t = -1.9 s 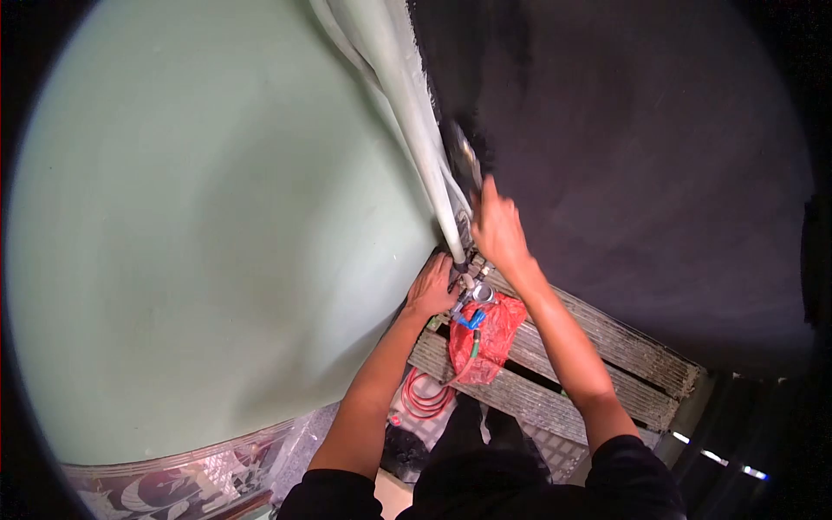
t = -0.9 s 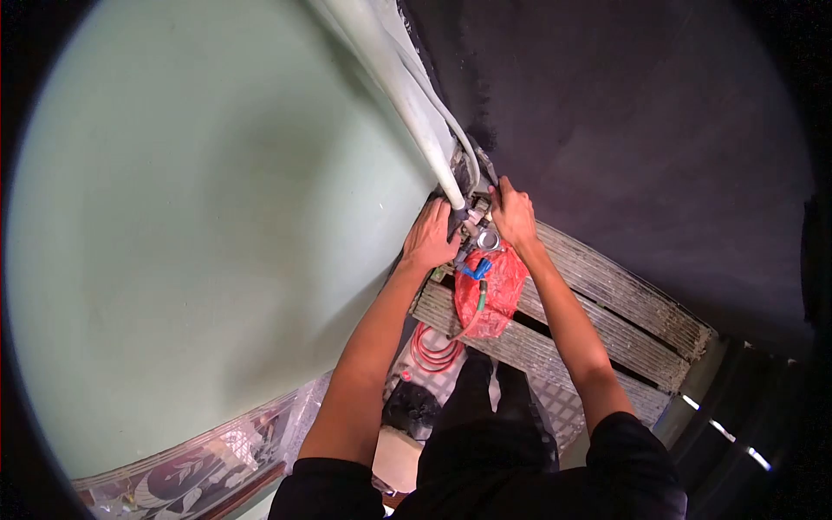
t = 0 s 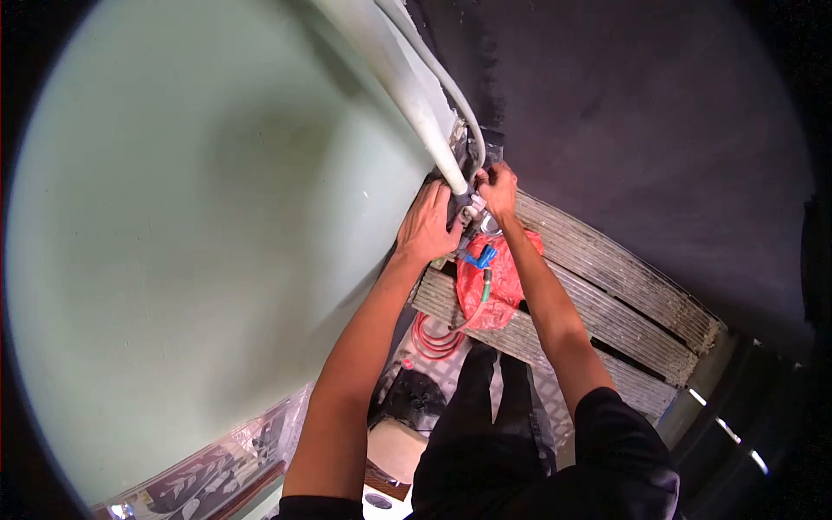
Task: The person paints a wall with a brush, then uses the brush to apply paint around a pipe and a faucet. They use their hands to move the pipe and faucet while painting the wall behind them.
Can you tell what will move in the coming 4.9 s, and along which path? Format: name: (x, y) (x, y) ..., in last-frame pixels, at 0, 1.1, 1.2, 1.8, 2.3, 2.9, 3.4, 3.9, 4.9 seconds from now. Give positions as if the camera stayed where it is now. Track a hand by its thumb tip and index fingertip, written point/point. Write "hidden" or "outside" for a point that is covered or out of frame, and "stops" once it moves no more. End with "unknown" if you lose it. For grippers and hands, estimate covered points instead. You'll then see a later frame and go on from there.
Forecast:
paintbrush with red handle: (489, 155) (499, 175) (498, 175) (489, 159) (492, 159) (495, 162) (494, 172) (494, 152) (495, 169)
right hand: (478, 171)/(488, 176) (508, 197)/(510, 200) (510, 199)/(510, 201) (476, 173)/(480, 179) (484, 174)/(487, 180) (490, 206)/(502, 190) (505, 198)/(510, 184) (513, 185)/(517, 163) (490, 182)/(495, 179)

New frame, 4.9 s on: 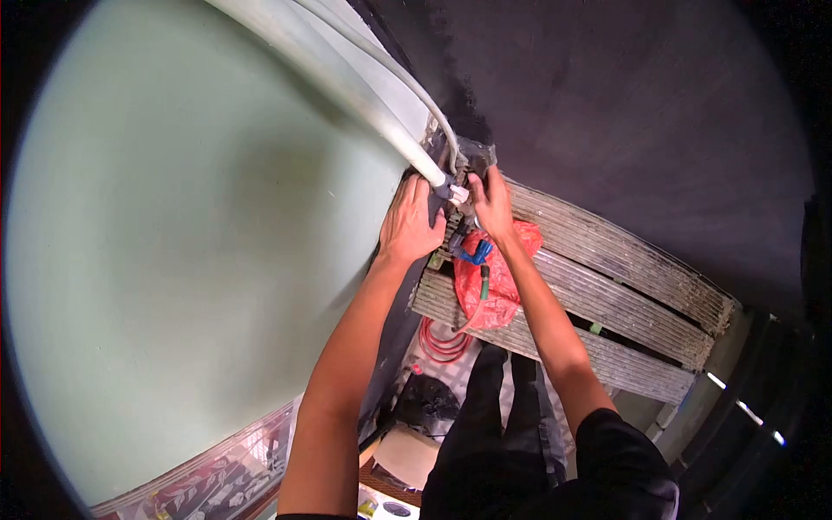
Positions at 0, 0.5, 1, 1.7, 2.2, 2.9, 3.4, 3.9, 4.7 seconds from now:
right hand: (472, 172)/(479, 169) (479, 192)/(480, 187) (476, 200)/(484, 183) (471, 187)/(483, 169) (477, 178)/(481, 179) (481, 188)/(484, 182) (473, 185)/(482, 180) (482, 188)/(487, 180) (472, 197)/(483, 194)

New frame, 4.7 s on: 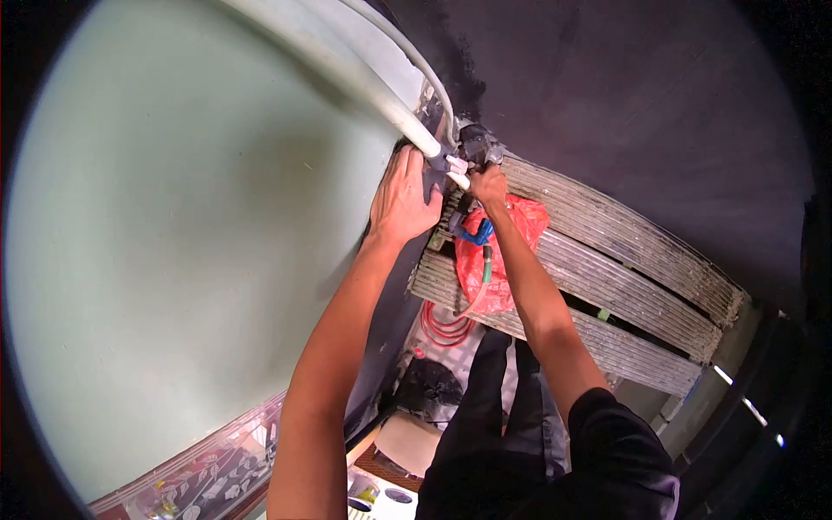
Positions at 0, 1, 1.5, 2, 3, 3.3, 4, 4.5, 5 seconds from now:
paintbrush with red handle: (480, 148) (476, 145) (466, 137) (488, 146) (471, 137) (482, 148) (479, 136) (478, 143) (481, 150)
right hand: (473, 173)/(486, 170) (475, 151)/(464, 154) (458, 132)/(457, 139) (491, 141)/(479, 147) (467, 135)/(456, 141) (480, 142)/(473, 145) (472, 153)/(478, 151) (478, 170)/(487, 168) (480, 173)/(492, 165)

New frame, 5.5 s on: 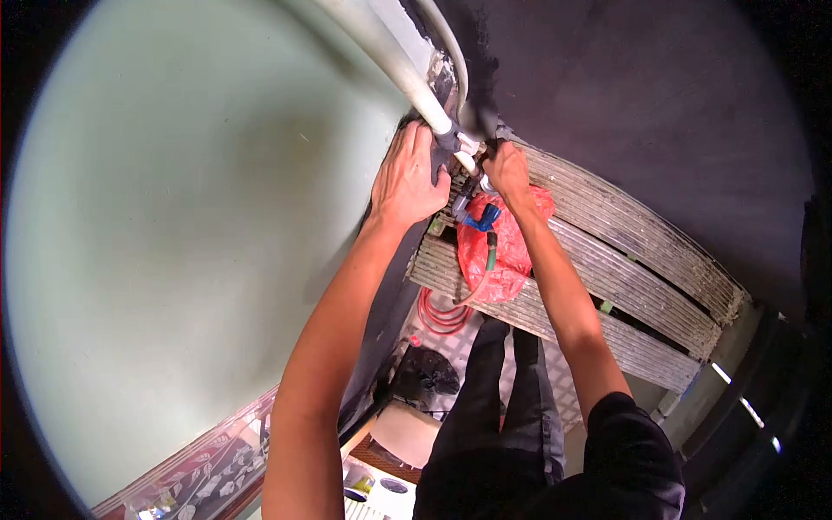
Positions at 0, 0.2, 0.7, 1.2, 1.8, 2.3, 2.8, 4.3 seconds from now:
right hand: (486, 158)/(499, 153) (486, 146)/(501, 140) (483, 153)/(496, 152) (481, 161)/(493, 163) (481, 151)/(495, 139) (482, 152)/(495, 149) (482, 144)/(490, 143) (481, 141)/(476, 144)

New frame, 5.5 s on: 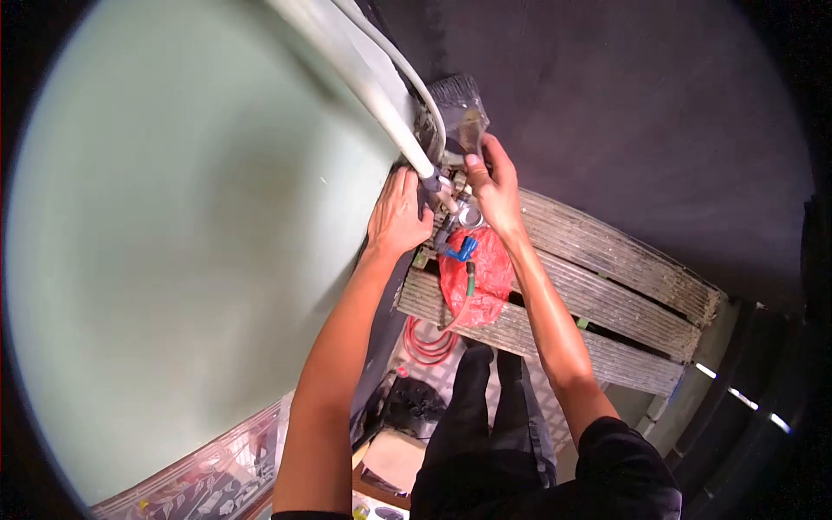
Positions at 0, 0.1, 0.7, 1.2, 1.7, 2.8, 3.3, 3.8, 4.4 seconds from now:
paintbrush with red handle: (463, 117) (476, 123) (466, 139) (450, 100) outside hidden hidden outside outside
right hand: (471, 158)/(471, 143) (483, 158)/(480, 148) (466, 163)/(469, 158) (454, 131)/(461, 125) (418, 43)/(430, 33) unknown

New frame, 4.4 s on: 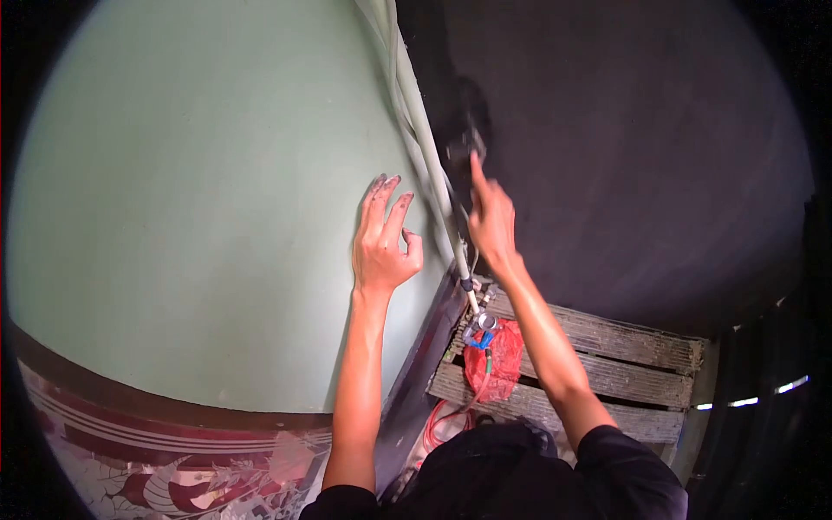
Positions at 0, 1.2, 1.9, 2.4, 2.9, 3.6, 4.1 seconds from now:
paintbrush with red handle: (469, 148) (480, 249) (486, 262) (487, 279) (485, 289) (538, 340) (591, 408)
left hand: (396, 231)/(407, 196) (396, 231)/(410, 198) (452, 308)/(455, 287) (451, 309)/(457, 294) (452, 311)/(456, 296) (452, 311)/(457, 290) (457, 474)/(443, 469)
right hand: (481, 203)/(475, 153) (481, 274)/(482, 260) (489, 275)/(492, 270) (486, 293)/(488, 289) (479, 295)/(479, 299) (538, 351)/(536, 361) (592, 423)/(599, 414)

